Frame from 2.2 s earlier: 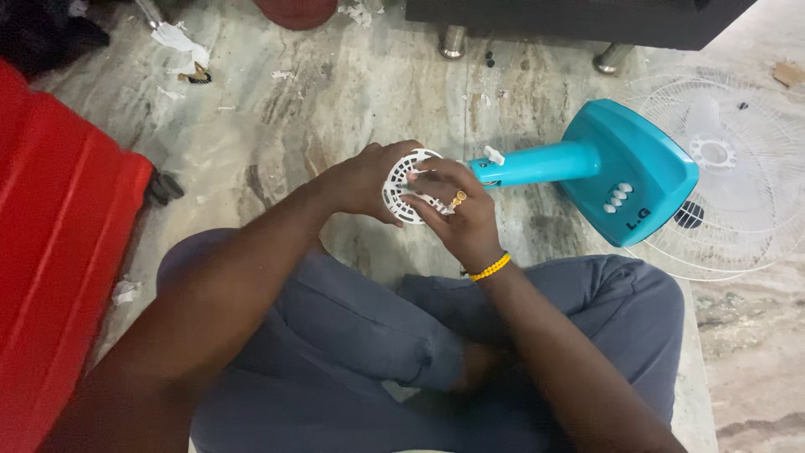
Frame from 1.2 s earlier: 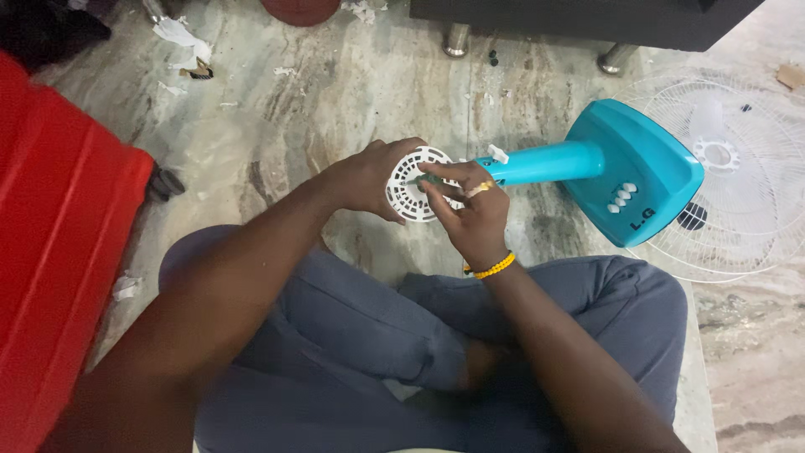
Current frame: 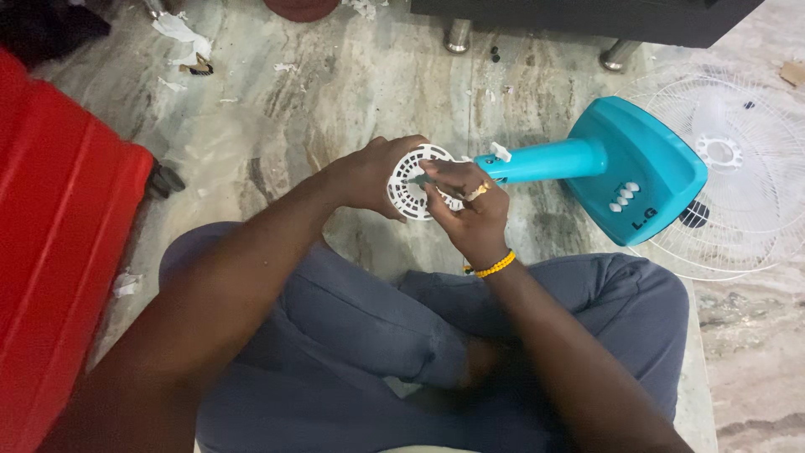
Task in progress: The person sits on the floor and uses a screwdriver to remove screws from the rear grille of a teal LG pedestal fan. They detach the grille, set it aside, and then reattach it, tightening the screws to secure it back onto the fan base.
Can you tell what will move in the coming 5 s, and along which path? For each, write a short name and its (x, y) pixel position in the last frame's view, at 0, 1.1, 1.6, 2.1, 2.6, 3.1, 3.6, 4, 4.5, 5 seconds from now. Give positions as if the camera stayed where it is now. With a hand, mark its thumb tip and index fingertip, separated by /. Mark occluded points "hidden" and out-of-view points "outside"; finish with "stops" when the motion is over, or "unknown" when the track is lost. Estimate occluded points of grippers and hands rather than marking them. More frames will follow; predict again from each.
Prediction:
right hand: (423, 191)/(430, 174) (427, 185)/(425, 163) (428, 187)/(431, 168) (420, 196)/(426, 185) (421, 196)/(423, 179) (419, 192)/(425, 176) (423, 186)/(423, 171) (423, 183)/(423, 172) (439, 175)/(437, 166) (410, 187)/(423, 170)

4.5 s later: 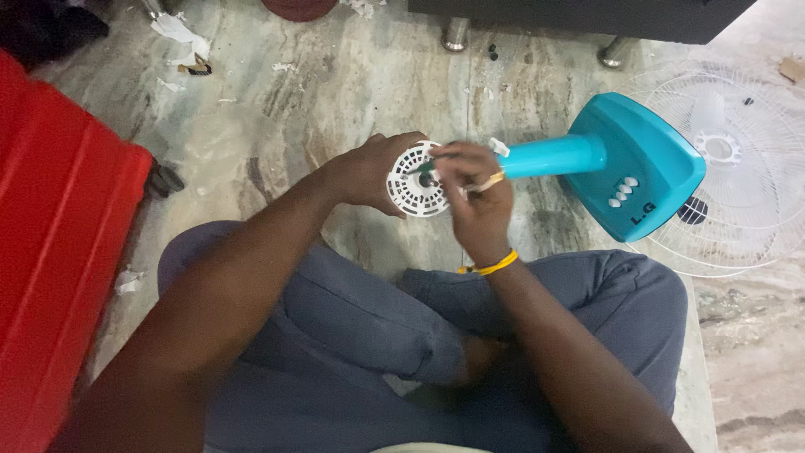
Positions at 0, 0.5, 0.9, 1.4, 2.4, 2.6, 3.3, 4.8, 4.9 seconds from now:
teal LG fan with white motor housing: (543, 157) (545, 158) (544, 156) (545, 156) (545, 155) (542, 154) (539, 135) stops
small green-handled screwdriver: (424, 169) hidden hidden hidden hidden (454, 140) (483, 153) hidden hidden
left hand: (400, 226)/(423, 149) (398, 219)/(423, 140) (400, 219)/(421, 133) (402, 219)/(428, 137) (402, 215)/(420, 136) (400, 214)/(424, 146) (398, 182)/(410, 130) (451, 216)/(450, 207) (454, 217)/(452, 211)
right hand: (439, 172)/(437, 163) (410, 184)/(423, 167) (421, 170)/(428, 164) (425, 171)/(427, 163) (413, 153)/(424, 148) (427, 141)/(424, 136) (485, 141)/(473, 139) (475, 199)/(473, 197) (474, 200)/(470, 198)

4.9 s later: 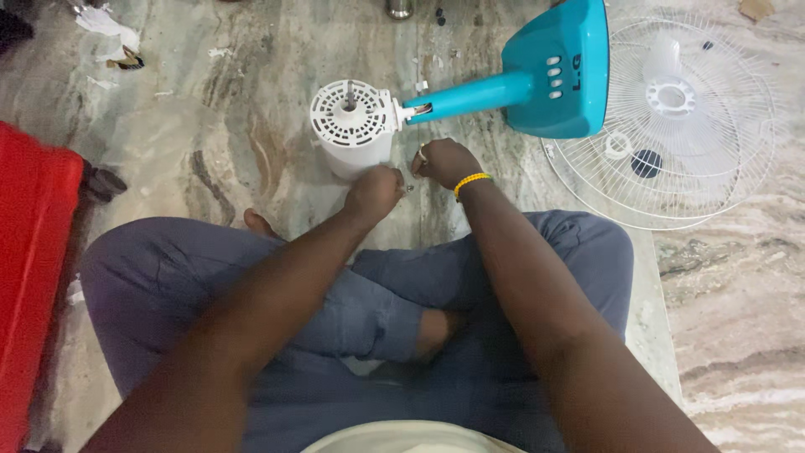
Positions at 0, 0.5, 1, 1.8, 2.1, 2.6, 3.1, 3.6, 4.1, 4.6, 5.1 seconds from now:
teal LG fan with white motor housing: (475, 97) (475, 97) (475, 97) (475, 97) (475, 97) (475, 97) (480, 99) (479, 114) (479, 115) (474, 119) (468, 119)
small green-handled screwdriver: hidden hidden hidden hidden (430, 148) (430, 84) (405, 92) (399, 107) (398, 108) (376, 111) (365, 114)
left hand: (402, 194)/(400, 189) (407, 193)/(403, 190) (409, 193)/(404, 188) (407, 191)/(404, 184) (417, 184)/(417, 175) (339, 114)/(327, 73) (354, 125)/(346, 95) (353, 142)/(352, 112) (353, 146)/(344, 98) (349, 150)/(330, 97) (349, 152)/(334, 109)
right hand: (420, 175)/(417, 173) (419, 181)/(415, 180) (418, 183)/(414, 182) (418, 175)/(416, 166) (428, 151)/(425, 137) (425, 91)/(438, 56) (401, 103)/(409, 71) (395, 117)/(397, 86) (394, 116)/(397, 88) (375, 120)/(383, 103) (362, 129)/(361, 107)

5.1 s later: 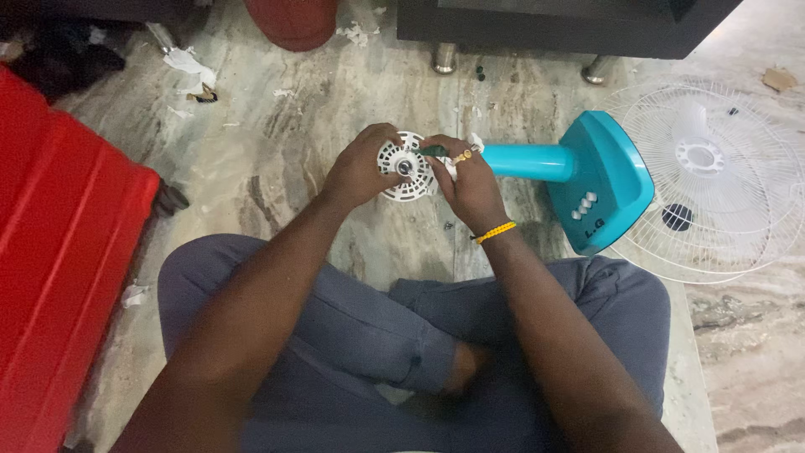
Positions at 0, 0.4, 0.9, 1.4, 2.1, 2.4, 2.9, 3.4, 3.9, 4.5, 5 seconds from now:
right hand: (427, 164)/(429, 144) (420, 161)/(429, 141) (422, 157)/(430, 141) (417, 158)/(424, 145) (434, 153)/(441, 141) (438, 150)/(435, 130) (432, 147)/(440, 125) (420, 155)/(421, 136) (431, 149)/(434, 134) (430, 154)/(433, 122) (428, 152)/(429, 126)

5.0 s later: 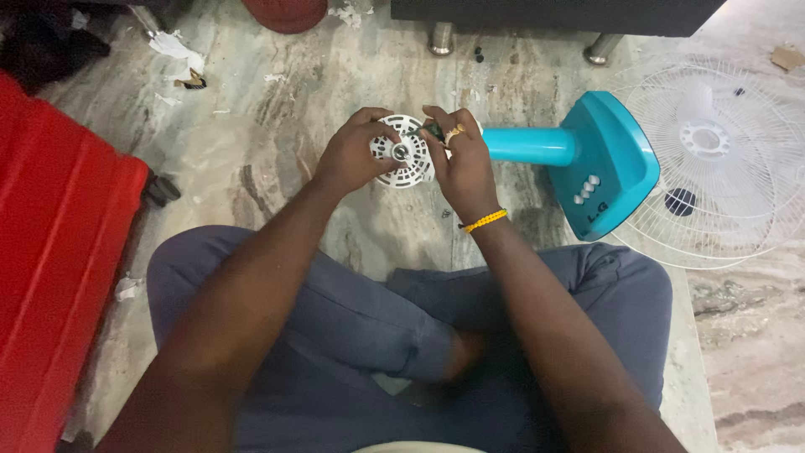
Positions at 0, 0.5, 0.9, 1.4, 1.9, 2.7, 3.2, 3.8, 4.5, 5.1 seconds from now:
small green-handled screwdriver: (431, 130) (431, 141) (420, 144) (421, 146) (424, 147) (428, 148) (427, 151) stops
left hand: (402, 171)/(394, 143) (399, 169)/(394, 142) (400, 173)/(395, 146) (399, 173)/(394, 149) (399, 177)/(393, 153) (401, 178)/(397, 156) stops
right hand: (422, 135)/(423, 107) (418, 142)/(432, 145) (418, 153)/(437, 160) (417, 158)/(433, 160) (436, 142)/(444, 142) (436, 160)/(437, 156) (427, 169)/(432, 173) (427, 166)/(438, 165) (437, 174)/(438, 168) (428, 160)/(424, 170)

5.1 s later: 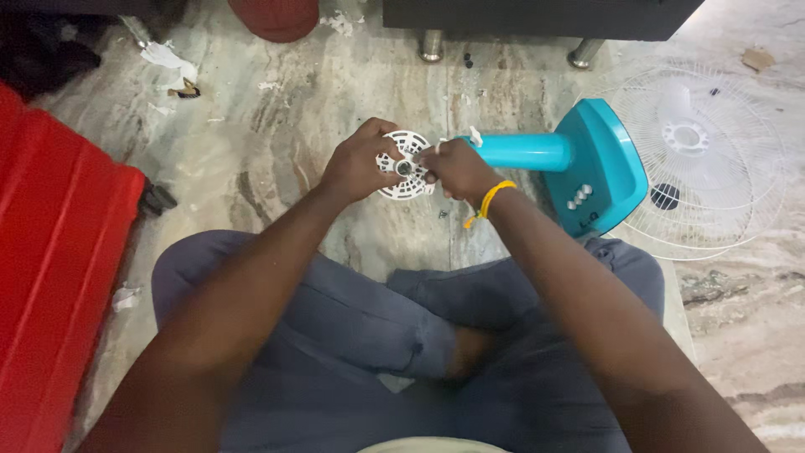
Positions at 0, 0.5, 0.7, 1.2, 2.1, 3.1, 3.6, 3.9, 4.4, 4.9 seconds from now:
right hand: (423, 160)/(420, 170) (417, 167)/(428, 165) (425, 177)/(416, 170) (425, 159)/(422, 162) (438, 157)/(431, 147) (429, 168)/(439, 176) (427, 173)/(435, 176) (426, 177)/(432, 178) (425, 167)/(415, 158) (431, 157)/(419, 159)

